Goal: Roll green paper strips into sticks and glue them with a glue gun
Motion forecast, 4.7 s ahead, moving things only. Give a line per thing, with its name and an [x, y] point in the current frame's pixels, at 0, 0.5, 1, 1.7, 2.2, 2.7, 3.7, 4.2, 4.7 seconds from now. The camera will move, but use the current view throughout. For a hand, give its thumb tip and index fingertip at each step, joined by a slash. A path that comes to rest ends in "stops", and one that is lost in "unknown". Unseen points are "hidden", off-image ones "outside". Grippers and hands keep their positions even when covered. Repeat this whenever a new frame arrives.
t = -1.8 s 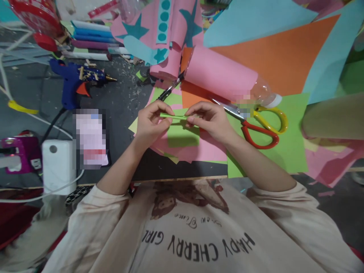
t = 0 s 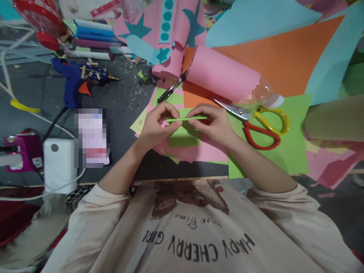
rolled green paper stick: [187, 119] [187, 117] [187, 117] [186, 117] [185, 116] [186, 118] [185, 113] [201, 95] [193, 95]
left hand: [188, 125]/[173, 120] [186, 123]/[172, 118] [186, 125]/[167, 119] [186, 122]/[177, 119] [182, 120]/[174, 117] [182, 121]/[174, 118] [183, 118]/[176, 116] [152, 96]/[149, 97] [145, 91]/[146, 99]
right hand: [187, 122]/[186, 123] [187, 120]/[187, 122] [187, 120]/[187, 121] [185, 121]/[184, 117] [187, 124]/[181, 117] [187, 122]/[180, 119] [189, 115]/[191, 116] [210, 97]/[208, 99] [199, 100]/[193, 99]

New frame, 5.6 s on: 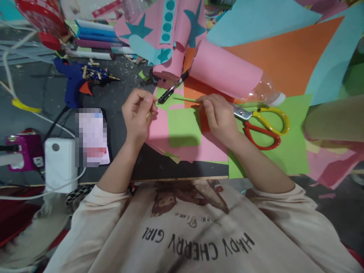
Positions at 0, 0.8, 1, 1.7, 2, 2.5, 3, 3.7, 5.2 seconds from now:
left hand: [150, 94]/[154, 103] [162, 100]/[155, 89] [171, 107]/[170, 97] [179, 117]/[184, 114] [184, 123]/[185, 113] [184, 118]/[182, 117] [179, 113]/[178, 113] [177, 112]/[178, 110] [184, 116]/[181, 117]
right hand: [203, 104]/[191, 107] [196, 111]/[196, 111] [193, 111]/[196, 111] [187, 115]/[184, 118] [186, 117]/[183, 117] [186, 119]/[182, 119] [188, 116]/[186, 115] [193, 111]/[190, 109] [186, 120]/[183, 119]

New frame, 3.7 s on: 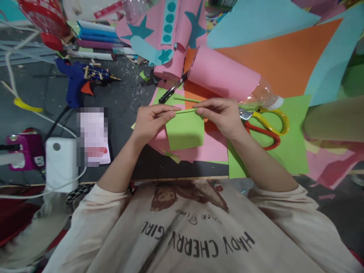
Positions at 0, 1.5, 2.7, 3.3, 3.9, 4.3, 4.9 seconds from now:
left hand: [178, 112]/[179, 110] [184, 116]/[182, 117] [186, 118]/[183, 120] [185, 117]/[184, 119] [183, 117]/[185, 117] [184, 118]/[185, 116] [183, 114]/[184, 116]
right hand: [193, 111]/[190, 109] [186, 120]/[183, 119] [185, 118]/[188, 125] [188, 119]/[190, 128] [187, 117]/[189, 125] [186, 119]/[187, 123] [189, 117]/[187, 122]

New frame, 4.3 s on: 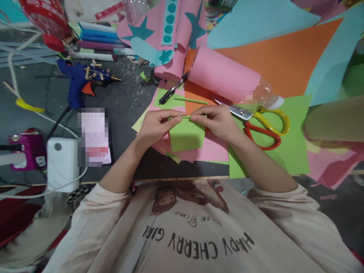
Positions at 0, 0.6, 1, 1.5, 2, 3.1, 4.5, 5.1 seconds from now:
right hand: [187, 119]/[187, 123] [189, 117]/[187, 122] [189, 117]/[185, 117] [185, 120]/[190, 125] [186, 118]/[191, 126] [187, 118]/[196, 128] [185, 120]/[189, 126] [185, 118]/[190, 123]

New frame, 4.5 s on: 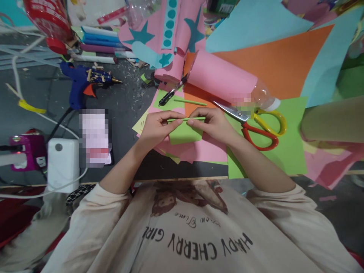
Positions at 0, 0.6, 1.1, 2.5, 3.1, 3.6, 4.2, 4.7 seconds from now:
small green paper piece: [186, 130] [186, 128] [186, 127] [186, 123] [186, 125] [185, 125] [177, 122] [179, 125]
left hand: [185, 120]/[184, 119] [185, 120]/[184, 116] [185, 115]/[185, 118] [185, 120]/[183, 114] [183, 118]/[184, 118] [184, 125]/[184, 106] [185, 120]/[174, 106] [186, 125]/[180, 111]
right hand: [184, 121]/[188, 127] [185, 119]/[189, 124] [184, 121]/[188, 124] [187, 119]/[192, 127] [189, 117]/[191, 131] [186, 122]/[190, 130] [182, 129]/[188, 134] [177, 134]/[184, 135]

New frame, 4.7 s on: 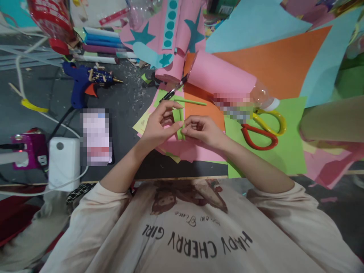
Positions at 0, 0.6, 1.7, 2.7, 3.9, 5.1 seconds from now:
blue hot glue gun: [84, 76] [84, 76] [84, 73] [149, 100] [153, 103] [144, 94]
small green paper piece: [179, 124] [181, 126] [191, 113] [196, 105] [195, 106] [189, 115]
left hand: [186, 124]/[179, 110] [188, 127]/[182, 112] [102, 92]/[84, 77] [148, 117]/[143, 101] [146, 115]/[143, 109] [144, 109]/[136, 104]
right hand: [177, 133]/[184, 134] [179, 136]/[186, 133] [189, 117]/[196, 118] [195, 107]/[201, 110] [192, 109]/[201, 112] [184, 121]/[194, 123]

